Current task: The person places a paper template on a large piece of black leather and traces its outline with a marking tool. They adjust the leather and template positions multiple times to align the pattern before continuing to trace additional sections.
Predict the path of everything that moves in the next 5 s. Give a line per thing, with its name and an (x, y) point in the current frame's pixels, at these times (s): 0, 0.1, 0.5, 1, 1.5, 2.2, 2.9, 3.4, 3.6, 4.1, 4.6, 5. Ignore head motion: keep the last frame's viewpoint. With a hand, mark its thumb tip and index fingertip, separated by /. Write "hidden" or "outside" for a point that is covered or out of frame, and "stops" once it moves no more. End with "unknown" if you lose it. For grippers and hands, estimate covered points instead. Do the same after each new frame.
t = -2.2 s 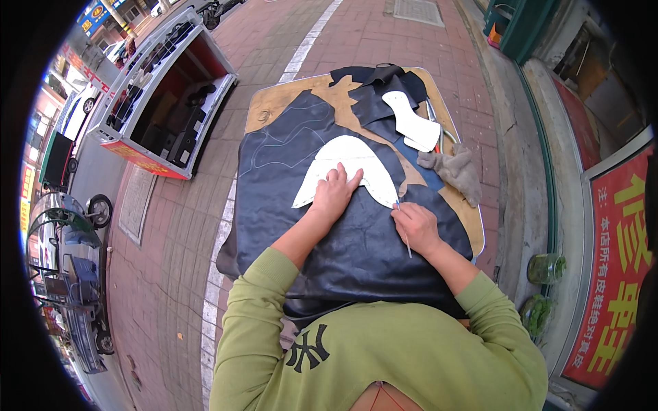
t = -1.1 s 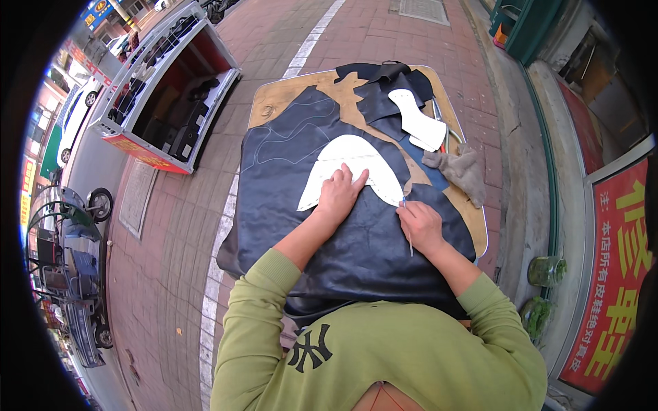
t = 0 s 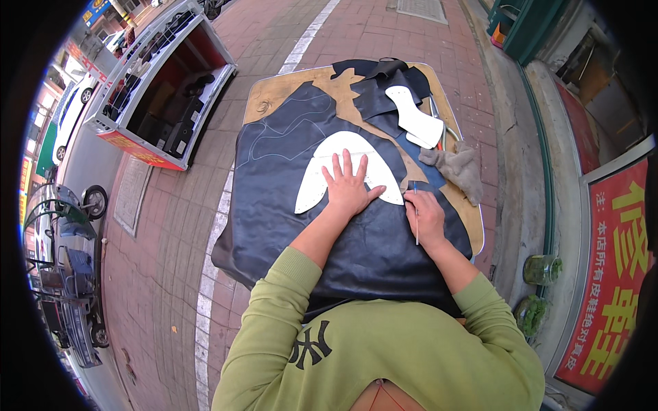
thin silver marking pen: (416, 216) (409, 216) (409, 215) (404, 224) stops
left hand: (384, 189)/(362, 155) (384, 189)/(362, 156) (354, 178)/(342, 159) (319, 180)/(301, 163) (310, 182)/(299, 167) (310, 179)/(299, 168) (305, 179)/(303, 166) (305, 178)/(305, 166) (305, 177)/(304, 164) (306, 175)/(307, 162) (307, 176)/(307, 163) (309, 179)/(307, 165)
right hand: (407, 204)/(407, 197) (399, 211)/(399, 199) (402, 208)/(400, 199) (399, 211)/(396, 207) stops

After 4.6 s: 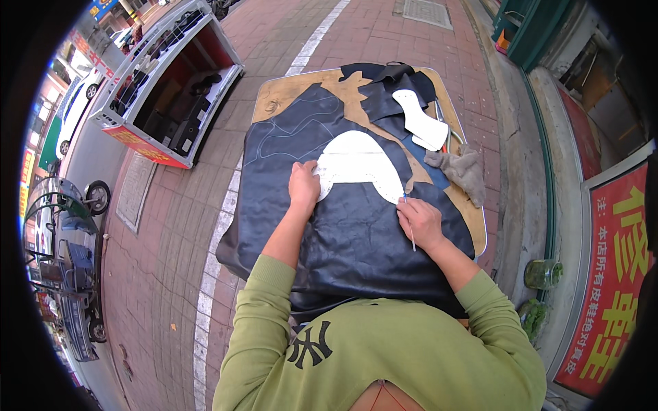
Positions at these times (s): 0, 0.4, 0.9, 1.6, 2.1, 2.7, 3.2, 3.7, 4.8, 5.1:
left hand: (314, 176)/(314, 162) (316, 179)/(315, 164) (322, 177)/(325, 163) (385, 194)/(369, 157) (386, 196)/(370, 157) (356, 179)/(371, 165) (354, 180)/(371, 166) (354, 180)/(374, 167) (362, 180)/(362, 163) (325, 171)/(332, 162)

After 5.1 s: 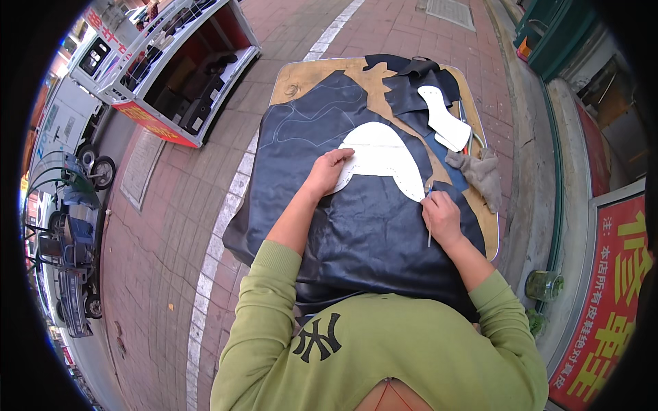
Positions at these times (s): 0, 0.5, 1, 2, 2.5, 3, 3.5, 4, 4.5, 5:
large black leather sheet: (351, 208) (351, 208) (351, 208) (351, 208) (337, 202) (342, 207) (346, 208) (343, 206) (338, 208) (348, 212)
thin silver marking pen: (430, 216) (431, 216) (430, 215) (382, 163) (376, 169) (440, 168) (484, 235) (486, 229) (434, 158) (468, 213)
left hand: (343, 161)/(351, 152) (342, 179)/(333, 156) (340, 184)/(332, 162) (361, 176)/(372, 161) (239, 206)/(245, 208) (222, 201)/(228, 199) (218, 197)/(223, 199) (222, 199)/(225, 203) (221, 203)/(225, 204) (223, 205)/(230, 208)
right hand: (425, 207)/(425, 206) (427, 207)/(425, 203) (426, 206)/(425, 204) (373, 160)/(373, 146) (363, 167)/(372, 145) (429, 170)/(438, 155) (473, 233)/(486, 227) (479, 221)/(488, 218) (429, 161)/(438, 148) (461, 204)/(471, 193)

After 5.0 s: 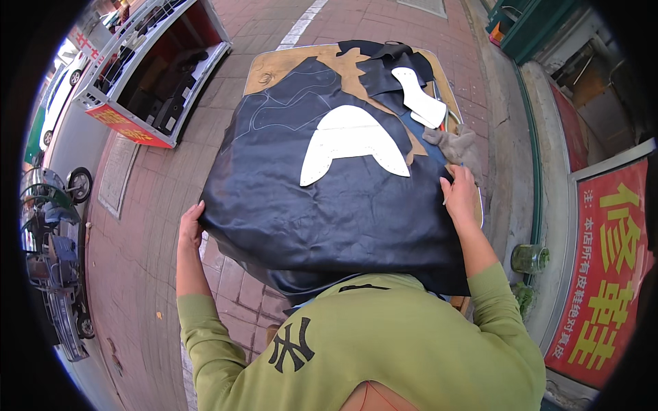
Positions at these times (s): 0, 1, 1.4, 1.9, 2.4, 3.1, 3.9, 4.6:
thin silver marking pen: (449, 188) (478, 199) (480, 196) (479, 197) (482, 195) (415, 181) (412, 183) (418, 168)
left hand: (202, 199)/(209, 202) (199, 202)/(204, 201) (204, 209)/(208, 208) (207, 216)/(211, 213) (207, 218)/(211, 217) (202, 222)/(207, 222) (312, 185)/(298, 164) (328, 168)/(333, 152)
right hand: (441, 180)/(451, 168) (468, 195)/(476, 200) (471, 189)/(480, 194) (474, 192)/(480, 198) (477, 195)/(481, 199) (409, 171)/(417, 159) (406, 171)/(414, 163) (410, 162)/(417, 153)

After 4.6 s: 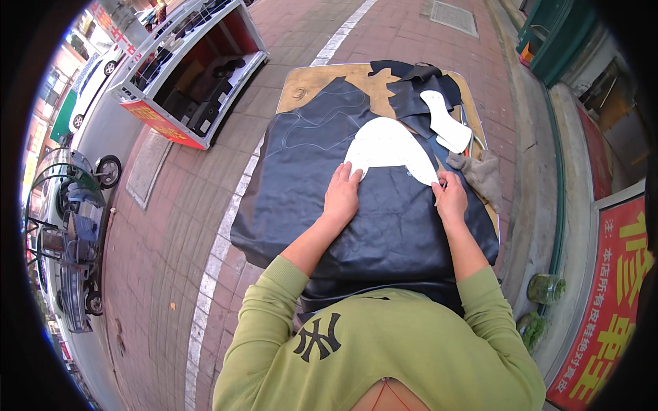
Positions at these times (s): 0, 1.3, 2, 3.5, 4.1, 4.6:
thin silver marking pen: (440, 191) (434, 210) (432, 212) stops
left hand: (353, 185)/(359, 170) (354, 184)/(350, 168) (389, 171)/(394, 151) (418, 163)/(407, 136) unknown
right hand: (433, 185)/(440, 176) (436, 194)/(434, 191) (433, 195)/(433, 192) (431, 198)/(431, 197) stops

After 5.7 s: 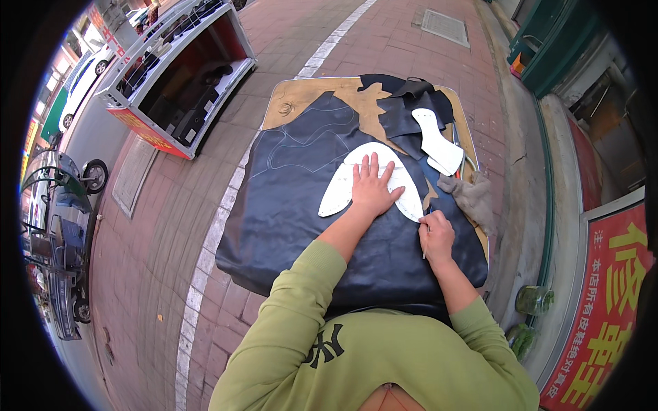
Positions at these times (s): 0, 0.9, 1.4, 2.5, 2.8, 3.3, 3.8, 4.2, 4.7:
thin silver marking pen: (427, 240) (393, 176) (333, 198) (327, 204) (337, 167) (354, 144) (366, 138) (389, 128) (397, 136)
right hand: (423, 223)/(423, 222) (387, 163)/(383, 156) (329, 196)/(332, 197) (322, 207)/(322, 206) (329, 182)/(332, 183) (347, 153)/(349, 154) (358, 141)/(360, 142) (378, 134)/(381, 136) (393, 130)/(389, 130)

